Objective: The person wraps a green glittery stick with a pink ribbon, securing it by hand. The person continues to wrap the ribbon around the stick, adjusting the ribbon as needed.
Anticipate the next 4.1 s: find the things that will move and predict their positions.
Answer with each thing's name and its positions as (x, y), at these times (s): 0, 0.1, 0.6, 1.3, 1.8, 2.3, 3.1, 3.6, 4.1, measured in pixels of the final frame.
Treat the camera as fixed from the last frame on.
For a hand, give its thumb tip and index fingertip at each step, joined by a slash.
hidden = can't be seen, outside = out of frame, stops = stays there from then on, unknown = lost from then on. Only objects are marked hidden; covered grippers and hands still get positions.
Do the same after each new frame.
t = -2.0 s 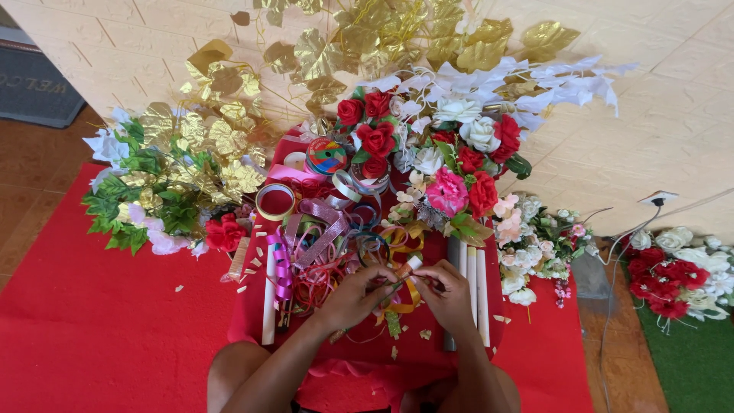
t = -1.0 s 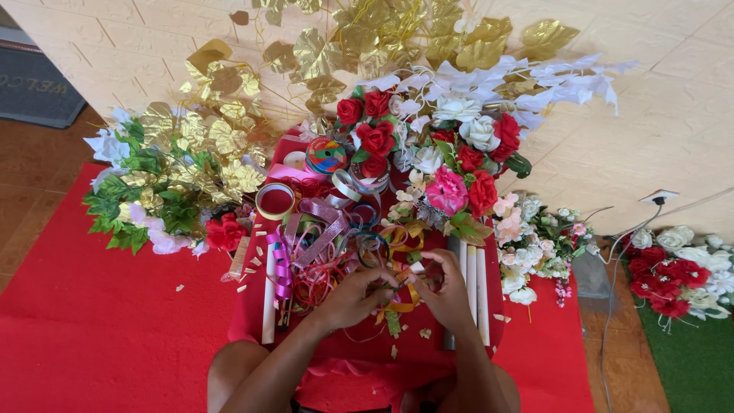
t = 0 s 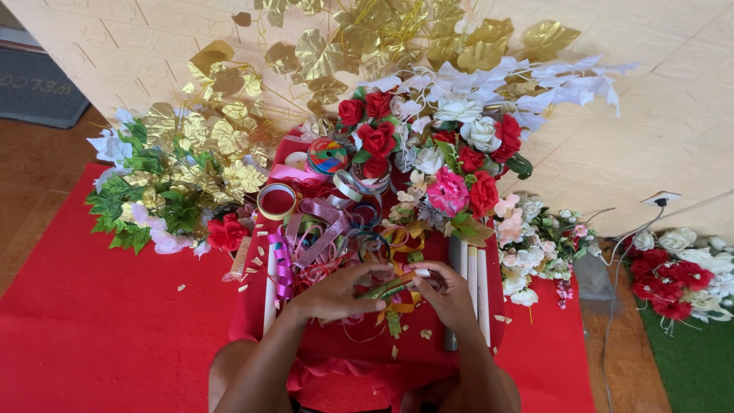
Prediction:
green glittery stick: (374, 295) (365, 305) (363, 308) (364, 307) (364, 308) (364, 308) (351, 307) (359, 315) (361, 311)
pink ribbon: (411, 275) (404, 281) (400, 285) (405, 275) (406, 275) (407, 275) (395, 282) (394, 284) (401, 282)
left hand: (386, 303)/(392, 268) (389, 288)/(393, 268) (398, 288)/(395, 284) (390, 287)/(391, 283) (390, 286)/(390, 283) (391, 287)/(390, 284) (390, 304)/(392, 296) (403, 318)/(402, 303) (399, 314)/(400, 302)
right hand: (415, 280)/(415, 266) (407, 284)/(407, 271) (398, 288)/(399, 272) (407, 284)/(411, 281) (412, 281)/(415, 280) (412, 280)/(416, 280) (411, 304)/(405, 299) (403, 302)/(401, 298) (404, 289)/(404, 286)

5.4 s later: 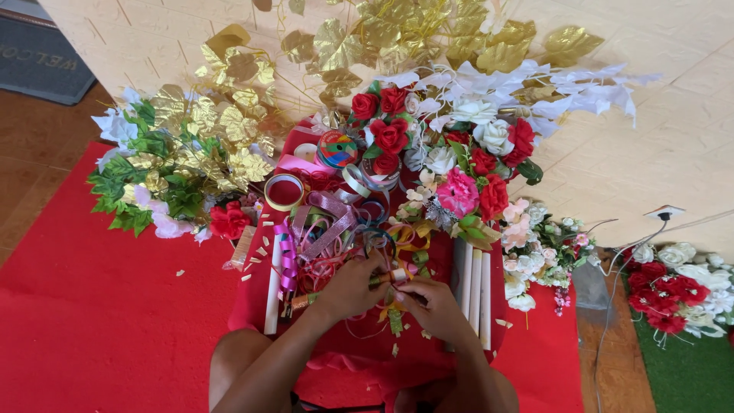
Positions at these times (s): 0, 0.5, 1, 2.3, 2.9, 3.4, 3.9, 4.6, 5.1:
green glittery stick: (347, 289) (358, 299) (360, 301) (360, 298) (366, 297) (362, 290) (369, 305) (365, 287) (363, 285)
pink ribbon: (391, 287) (404, 282) (402, 273) (407, 279) (404, 279) (399, 281) (412, 276) (395, 277) (396, 276)
left hand: (389, 284)/(389, 274) (396, 311)/(402, 293) (402, 313)/(406, 298) (397, 305)/(399, 292) (404, 299)/(400, 279) (396, 280)/(394, 265) (409, 316)/(405, 295) (395, 285)/(379, 269) (395, 276)/(388, 262)
right hand: (396, 295)/(391, 291) (411, 287)/(407, 294) (406, 276)/(403, 275) (411, 280)/(408, 291) (411, 277)/(407, 276) (404, 280)/(400, 290) (411, 280)/(412, 294) (404, 276)/(397, 282) (402, 280)/(398, 293)

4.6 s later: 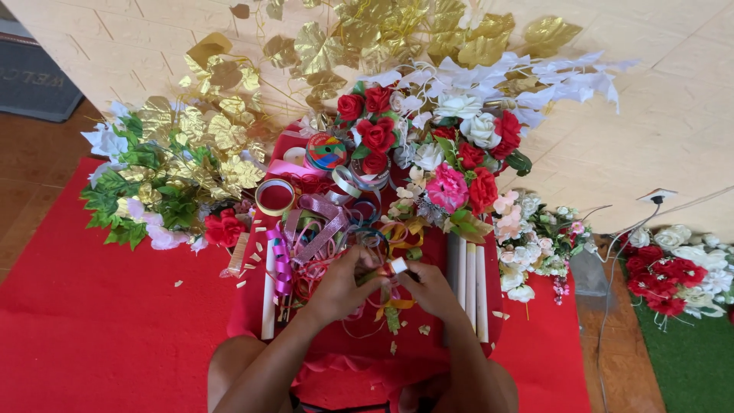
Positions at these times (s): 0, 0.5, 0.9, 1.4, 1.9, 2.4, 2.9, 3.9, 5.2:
green glittery stick: (358, 287) (356, 285) (352, 296) (367, 304) (363, 292) (362, 284) (357, 298) (364, 288) (377, 312)
pink ribbon: (388, 275) (388, 275) (394, 281) (402, 288) (395, 278) (395, 272) (401, 275) (398, 281) (406, 273)
left hand: (387, 284)/(371, 268) (388, 275)/(380, 261) (391, 300)/(390, 287) (401, 308)/(397, 293) (387, 282)/(385, 269) (385, 274)/(380, 260) (388, 303)/(390, 289) (391, 295)/(384, 277) (407, 324)/(403, 312)
right hand: (397, 274)/(390, 280) (394, 278)/(391, 291) (397, 283)/(397, 291) (401, 280)/(398, 286) (403, 277)/(400, 288) (402, 279)/(397, 288) (403, 283)/(399, 291) (405, 275)/(401, 284) (407, 269)/(418, 287)

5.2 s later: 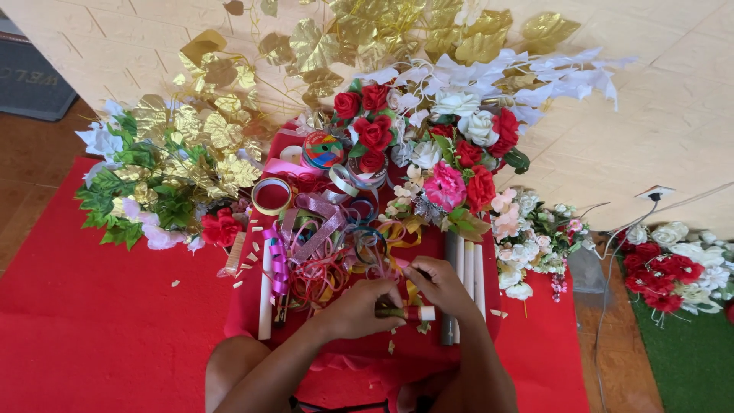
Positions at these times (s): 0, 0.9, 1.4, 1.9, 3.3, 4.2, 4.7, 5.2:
green glittery stick: (374, 312) (355, 294) (370, 312) (362, 285) (372, 305) (367, 293) stops
left hand: (404, 324)/(400, 312) (388, 295)/(375, 292) (397, 324)/(370, 310) (384, 283)/(365, 277) (399, 308)/(387, 293) (386, 283)/(384, 260) (388, 283)/(385, 260) (395, 300)/(402, 276)
right hand: (404, 269)/(415, 286) (397, 286)/(402, 303) (402, 282)/(405, 295) (406, 277)/(397, 280) (399, 267)/(401, 279) (401, 265)/(397, 272) (408, 263)/(401, 270) (409, 266)/(398, 270)

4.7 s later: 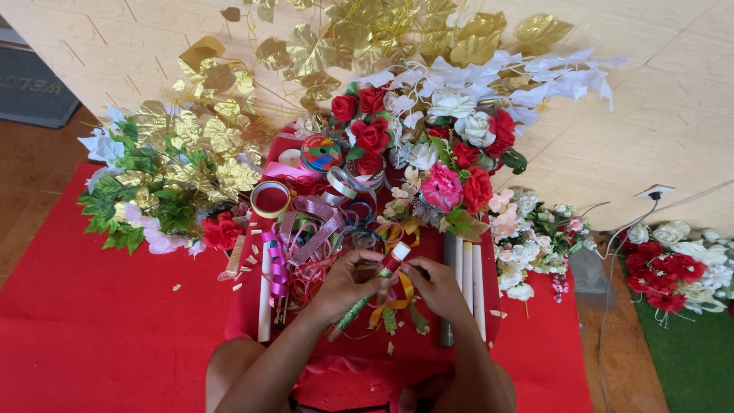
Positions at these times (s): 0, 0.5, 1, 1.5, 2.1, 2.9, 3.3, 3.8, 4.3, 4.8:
green glittery stick: (369, 293) (371, 294) (359, 280) (356, 281) (353, 284) (370, 298) (369, 294) (357, 279) (355, 287) (377, 302)
pink ribbon: (392, 268) (402, 280) (391, 268) (389, 268) (389, 277) (399, 273) (401, 279) (393, 269) (395, 273) (403, 274)
left hand: (386, 283)/(383, 260) (393, 300)/(399, 276) (379, 278)/(380, 257) (376, 276)/(380, 254) (375, 281)/(383, 260) (393, 308)/(398, 302) (392, 303)/(397, 295) (382, 275)/(383, 260) (381, 288)/(387, 280) (398, 311)/(403, 308)
right hand: (406, 263)/(399, 270) (406, 266)/(396, 270) (398, 263)/(392, 269) (397, 274)/(389, 282) (394, 280)/(387, 288) (404, 272)/(401, 277) (401, 274)/(399, 277) (392, 279)/(384, 284) (397, 282)/(393, 293) (411, 268)/(414, 284)

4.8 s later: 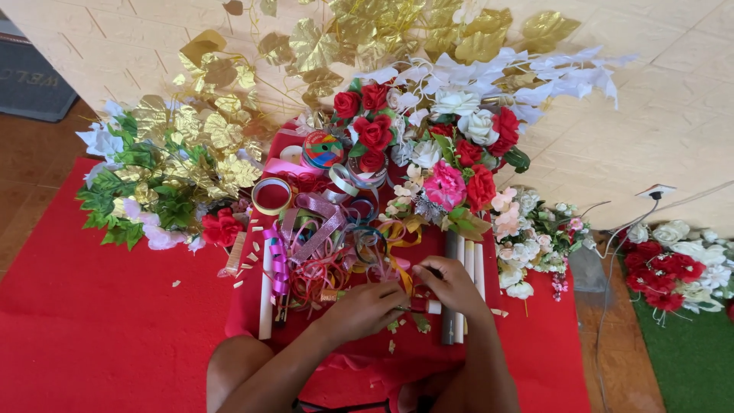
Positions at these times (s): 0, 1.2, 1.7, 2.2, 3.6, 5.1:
green glittery stick: (380, 301) (359, 288) (381, 309) (359, 273) (377, 299) (379, 244)
pink ribbon: (406, 273) (400, 272) (405, 272) (389, 261) (403, 282) (405, 239)
left hand: (400, 310)/(405, 307) (386, 288)/(384, 283) (398, 320)/(381, 318) (379, 270)/(362, 269) (397, 309)/(373, 303) (402, 246)/(399, 226)
right hand: (414, 267)/(416, 283) (404, 280)/(406, 300) (412, 266)/(416, 283) (399, 269)/(399, 290) (404, 277)/(405, 291) (409, 241)/(412, 260)

